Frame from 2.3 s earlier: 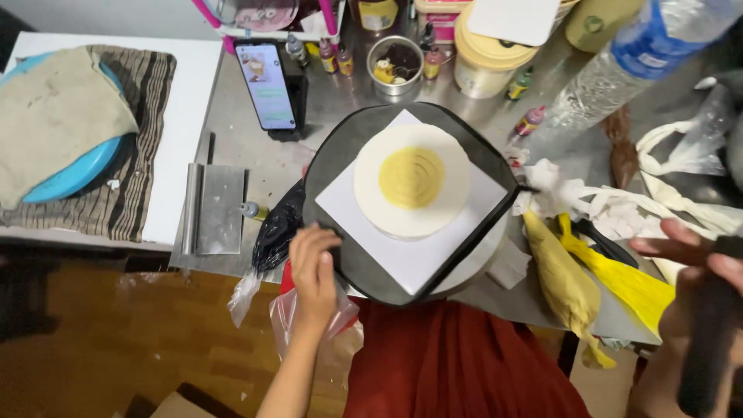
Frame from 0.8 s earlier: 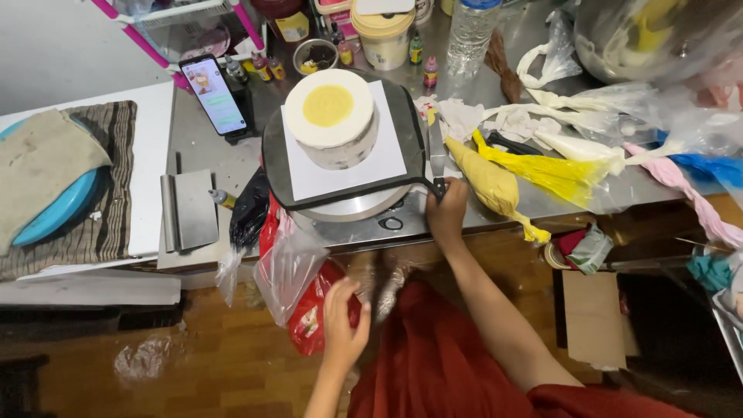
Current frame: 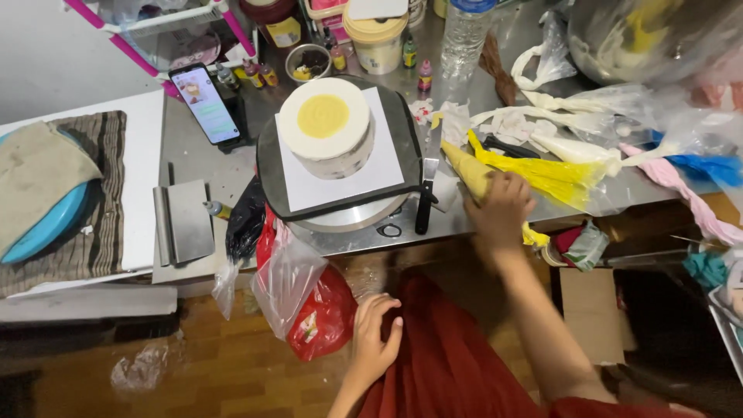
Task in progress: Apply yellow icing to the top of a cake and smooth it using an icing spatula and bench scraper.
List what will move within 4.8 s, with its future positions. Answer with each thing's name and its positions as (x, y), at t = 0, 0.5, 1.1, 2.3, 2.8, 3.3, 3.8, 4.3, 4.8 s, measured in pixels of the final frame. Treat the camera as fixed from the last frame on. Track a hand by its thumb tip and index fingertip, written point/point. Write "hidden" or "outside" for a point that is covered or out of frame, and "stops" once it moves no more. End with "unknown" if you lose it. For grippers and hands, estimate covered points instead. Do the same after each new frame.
pale yellow icing piping bag: (479, 180) (491, 182) (520, 231) (226, 346) (163, 405) outside outside outside (289, 338)
left hand: (397, 320)/(394, 303) (407, 304)/(409, 293) (494, 318)/(479, 259) (204, 381)/(224, 370) outside outside outside outside/(177, 405) (282, 369)/(217, 347)
right hand: (467, 198)/(486, 178) (490, 186)/(502, 160) (529, 219)/(499, 221) (199, 397)/(170, 381) (108, 395)/(73, 392) outside outside outside (249, 393)/(224, 315)

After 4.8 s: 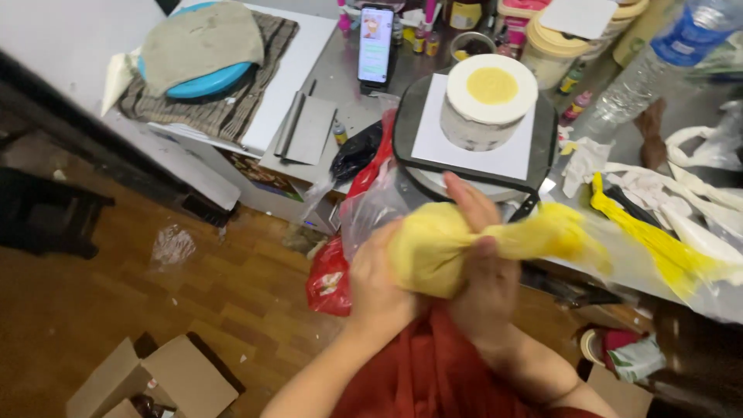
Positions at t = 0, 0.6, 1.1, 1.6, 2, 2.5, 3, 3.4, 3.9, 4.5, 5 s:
pale yellow icing piping bag: (435, 250) outside (700, 164) (635, 139) (624, 129) (613, 129) (613, 128) (614, 132) (618, 135) stops
round cake on turntable with dark tray: (481, 122) (481, 122) (481, 122) (481, 122) (481, 122) (481, 122) (481, 122) (485, 120) (473, 136) (456, 154) (456, 155)
left hand: (427, 267)/(398, 220) (725, 266)/outside (527, 216)/(541, 196) (537, 204)/(544, 192) (546, 205)/(556, 188) (553, 205)/(562, 191) (552, 205)/(561, 191) (548, 208)/(556, 194) (482, 206)/(487, 201) (413, 183)/(410, 172) (420, 177)/(413, 173)
right hand: (490, 237)/(452, 187) outside/(724, 189) outside (667, 131)/(688, 127) (658, 120)/(673, 125) (641, 120)/(666, 128) (641, 117)/(667, 121) (643, 121)/(655, 133) (653, 123)/(665, 136) (657, 124)/(674, 133) (653, 127)/(672, 140)

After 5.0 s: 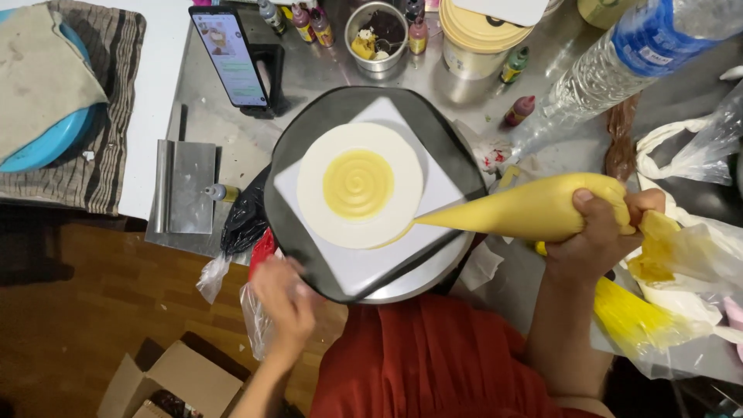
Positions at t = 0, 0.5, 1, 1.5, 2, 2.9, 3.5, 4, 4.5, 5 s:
pale yellow icing piping bag: (546, 208) (546, 211) (550, 217) (557, 223) (557, 225) stops
left hand: (301, 283)/(296, 269) (305, 285)/(304, 272) (314, 281)/(310, 276) (561, 234)/(597, 189) (571, 230)/(587, 202) (579, 232)/(588, 219) (586, 236)/(592, 223) (588, 236)/(592, 226) (594, 239)/(594, 230) (594, 241)/(592, 234)
right hand: (592, 197)/(620, 212) (589, 202)/(604, 222) (603, 209)/(617, 236) (620, 221)/(634, 241) (624, 226)/(634, 245) (628, 227)/(642, 247) (629, 228)/(642, 251) (633, 229)/(652, 254) (634, 229)/(648, 255) (644, 232)/(648, 254)

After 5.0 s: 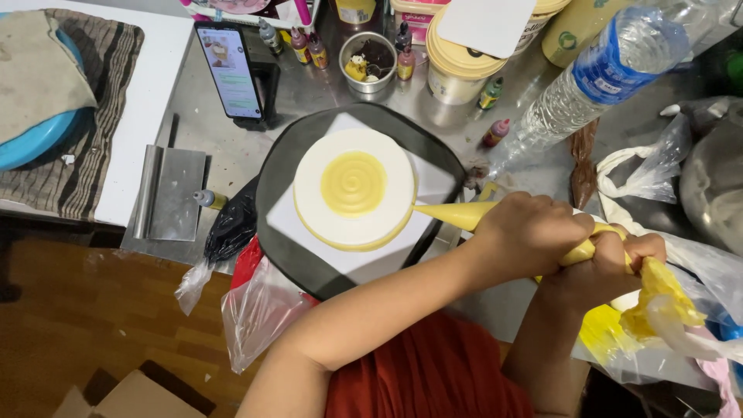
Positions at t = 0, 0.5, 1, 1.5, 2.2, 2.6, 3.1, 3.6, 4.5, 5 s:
pale yellow icing piping bag: (543, 231) (545, 231) (545, 230) (547, 231) (548, 230) (548, 232) (548, 232) (549, 233) (613, 331) (531, 291)
left hand: (570, 243)/(568, 236) (575, 240)/(567, 238) (574, 242)/(574, 240) (576, 242)/(577, 242) (576, 242)/(568, 240) (577, 242)/(568, 240) (577, 242)/(567, 240) (580, 244)/(570, 241) outside (431, 304)/(423, 268)
right hand: (611, 239)/(616, 258) (610, 240)/(622, 259) (614, 236)/(620, 258) (615, 237)/(622, 257) (611, 235)/(625, 253) (612, 237)/(623, 258) (610, 238)/(623, 257) (611, 237)/(625, 256) (655, 367)/(640, 348) (569, 310)/(562, 284)

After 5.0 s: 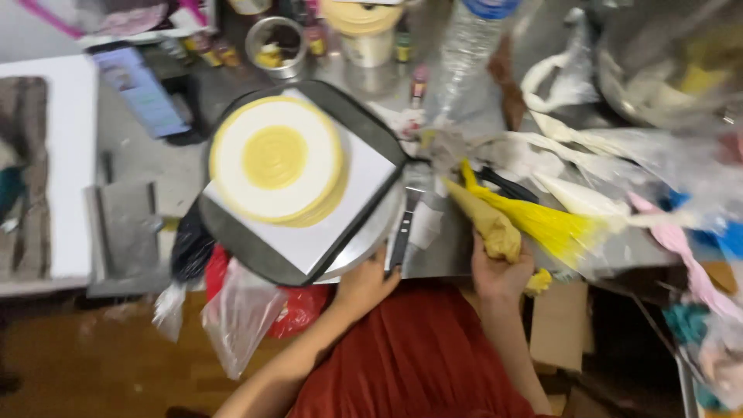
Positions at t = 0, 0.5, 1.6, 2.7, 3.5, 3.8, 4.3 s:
pale yellow icing piping bag: (492, 228) (448, 222) (470, 247) stops
steel bench scraper: (123, 230) (123, 230) (39, 237) (534, 191) (407, 149) (410, 155) (417, 165)
left hand: (400, 267)/(384, 235) (358, 364)/(367, 349) (9, 304)/(39, 290) (213, 205)/(199, 181) (213, 179)/(209, 158) (212, 181)/(206, 159) (197, 206)/(196, 193)
right hand: (529, 234)/(518, 213) (480, 230)/(467, 221) (409, 325)/(404, 315) (486, 247)/(495, 238) (392, 200)/(398, 170) (391, 200)/(396, 181) (395, 212)/(404, 191)

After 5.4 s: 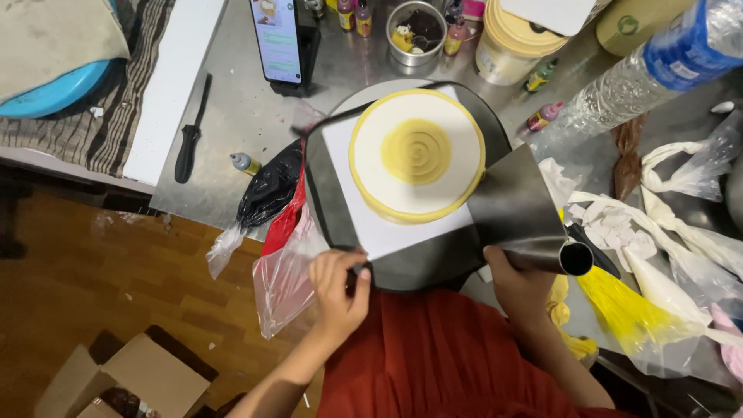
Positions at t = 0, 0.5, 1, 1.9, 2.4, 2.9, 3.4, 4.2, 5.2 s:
left hand: (365, 270)/(362, 259) (380, 275)/(379, 268) (388, 279)/(379, 258) (363, 251)/(359, 236) (357, 254)/(350, 233) (358, 252)/(348, 228) (368, 263)/(362, 248) (399, 300)/(402, 291) (394, 287)/(387, 266)
right hand: (491, 250)/(508, 238) (493, 251)/(507, 241) (492, 251)/(512, 235) (493, 251)/(509, 241) (493, 256)/(510, 245) (493, 257)/(509, 247) (492, 257)/(505, 246) (491, 255)/(502, 249) (488, 256)/(496, 253)

